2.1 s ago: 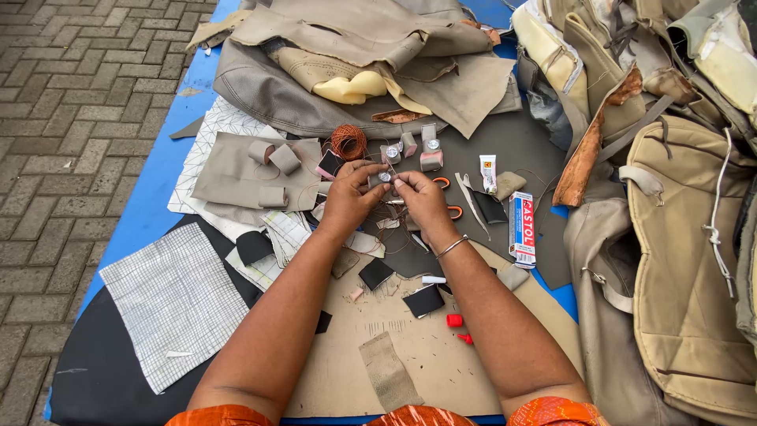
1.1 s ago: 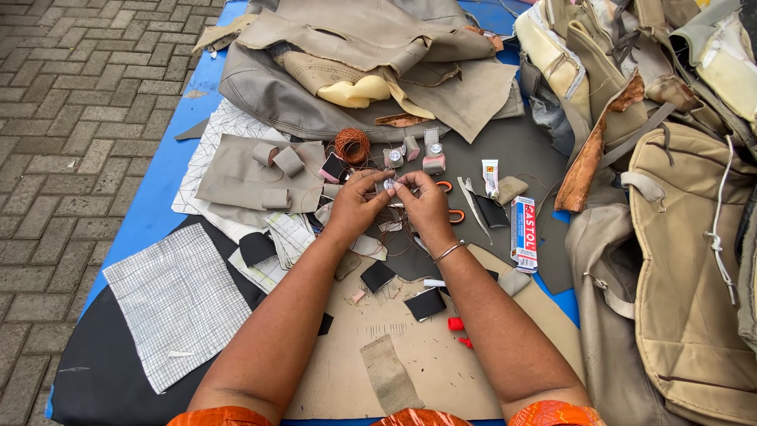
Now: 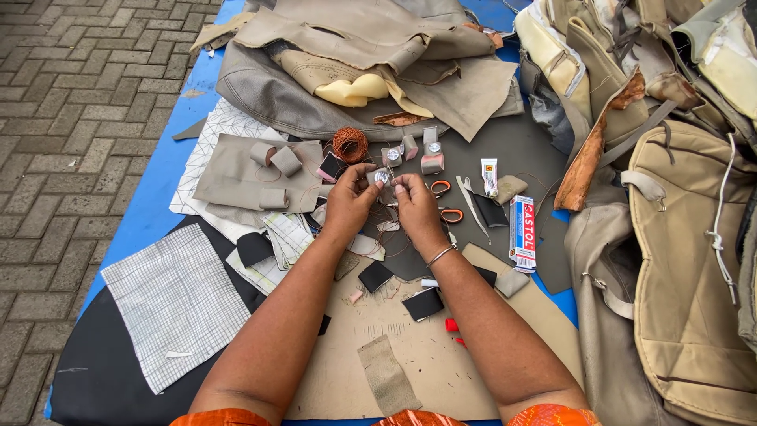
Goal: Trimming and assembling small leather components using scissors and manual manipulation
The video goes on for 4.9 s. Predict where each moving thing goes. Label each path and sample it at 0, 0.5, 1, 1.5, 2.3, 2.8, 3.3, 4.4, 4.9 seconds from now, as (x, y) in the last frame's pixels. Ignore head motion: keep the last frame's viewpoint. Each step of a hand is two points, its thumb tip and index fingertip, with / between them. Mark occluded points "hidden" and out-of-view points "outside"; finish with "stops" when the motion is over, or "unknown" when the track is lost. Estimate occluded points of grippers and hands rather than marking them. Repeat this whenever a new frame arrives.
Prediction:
needle with thin brown thread: (393, 182) (390, 186) (393, 186) (389, 186) (416, 162) (428, 160) (391, 176) (394, 183) (394, 183)
left hand: (380, 184)/(375, 167) (382, 189)/(378, 169) (378, 196)/(374, 176) (376, 191)/(373, 169) (376, 192)/(372, 177) (373, 191)/(369, 177) (368, 177)/(357, 168) (371, 177)/(370, 160) (368, 175)/(367, 163)
right hand: (403, 186)/(395, 182) (390, 187)/(389, 178) (397, 185)/(387, 183) (390, 190)/(389, 182) (426, 165)/(414, 159) (436, 160)/(426, 155) (402, 185)/(392, 174) (402, 188)/(393, 183) (403, 187)/(394, 183)

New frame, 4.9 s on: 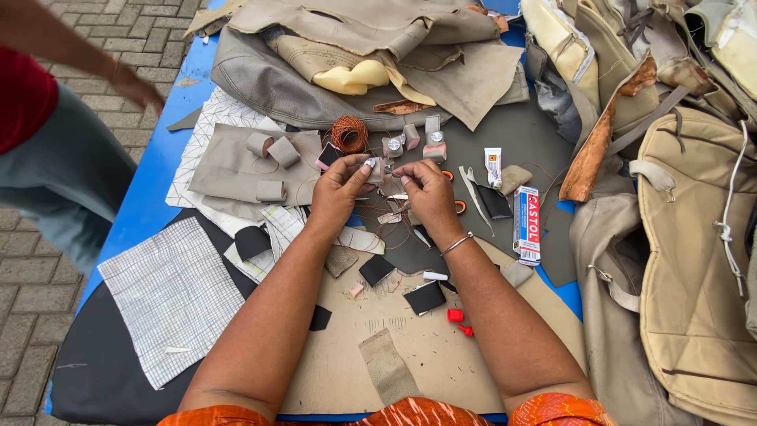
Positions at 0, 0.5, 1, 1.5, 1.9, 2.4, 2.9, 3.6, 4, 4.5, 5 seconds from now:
left hand: (368, 166)/(368, 154) (359, 161)/(366, 154) (365, 164)/(366, 154) (377, 176)/(369, 157) (377, 177)/(368, 157) stops

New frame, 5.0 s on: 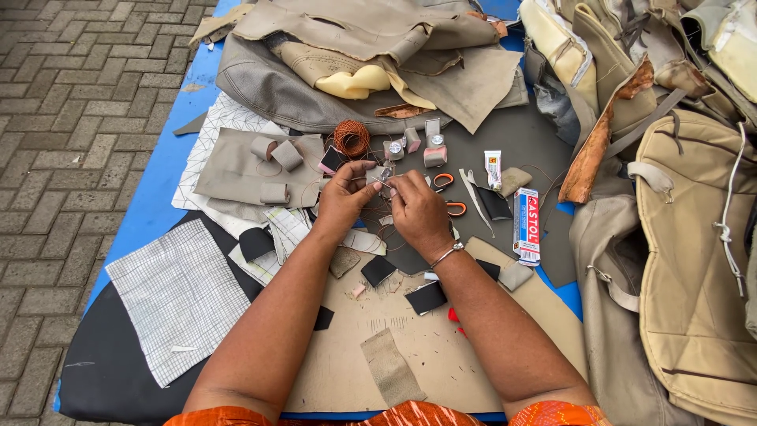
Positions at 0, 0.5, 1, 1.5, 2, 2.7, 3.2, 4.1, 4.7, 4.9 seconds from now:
left hand: (380, 185)/(371, 163) (379, 186)/(371, 164) (380, 185)/(373, 161) (387, 185)/(375, 156) (375, 176)/(365, 155) (367, 172)/(361, 166) (378, 180)/(369, 166) (372, 176)/(370, 170) stops

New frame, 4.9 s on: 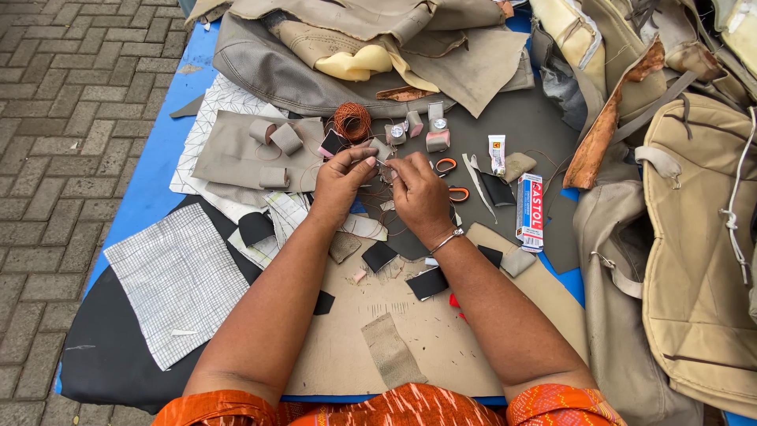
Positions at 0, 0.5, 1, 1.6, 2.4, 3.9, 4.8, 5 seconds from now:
left hand: (374, 158)/(374, 148) (377, 166)/(372, 146) (376, 160)/(368, 136) (375, 158)/(365, 136) (374, 158)/(369, 143) stops

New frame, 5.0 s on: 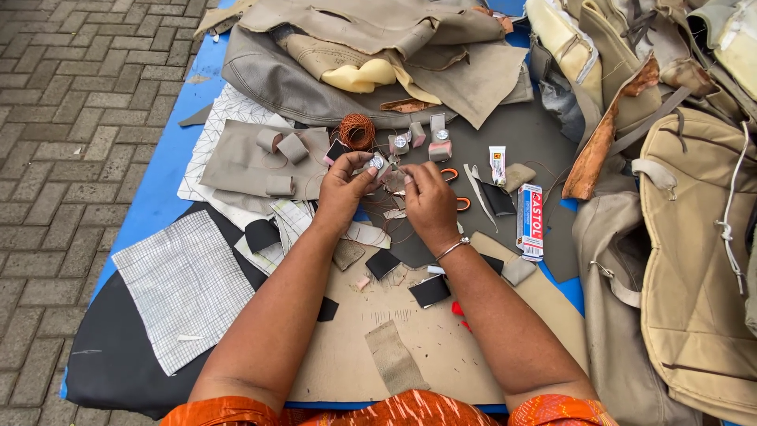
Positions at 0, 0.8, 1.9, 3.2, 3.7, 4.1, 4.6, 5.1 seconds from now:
small grey leather piece with silver button: (377, 164) (387, 171) (391, 175) (390, 170) (386, 175) (387, 177) (390, 173) (390, 172)
left hand: (375, 168)/(371, 154) (386, 176)/(373, 153) (389, 178)/(383, 172) (389, 179)/(380, 174) (389, 180)/(383, 163) (391, 180)/(386, 168) (390, 176)/(387, 163) (391, 175)/(388, 161)

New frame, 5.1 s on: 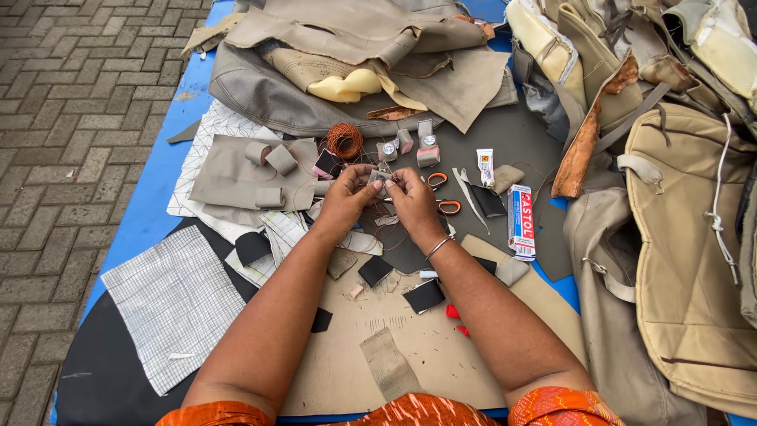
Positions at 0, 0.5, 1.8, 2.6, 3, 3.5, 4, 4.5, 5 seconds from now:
needle with thin brown thread: (389, 180) (392, 177) (391, 170) (398, 186) (400, 186) (402, 186) (402, 190) (406, 183) (407, 190)
right hand: (390, 184)/(390, 180) (395, 181)/(393, 176) (392, 182)/(390, 172) (412, 193)/(400, 184) (414, 194)/(401, 185) (414, 193)/(401, 187) (412, 194)/(401, 189) (413, 192)/(404, 183) (413, 194)/(406, 191)

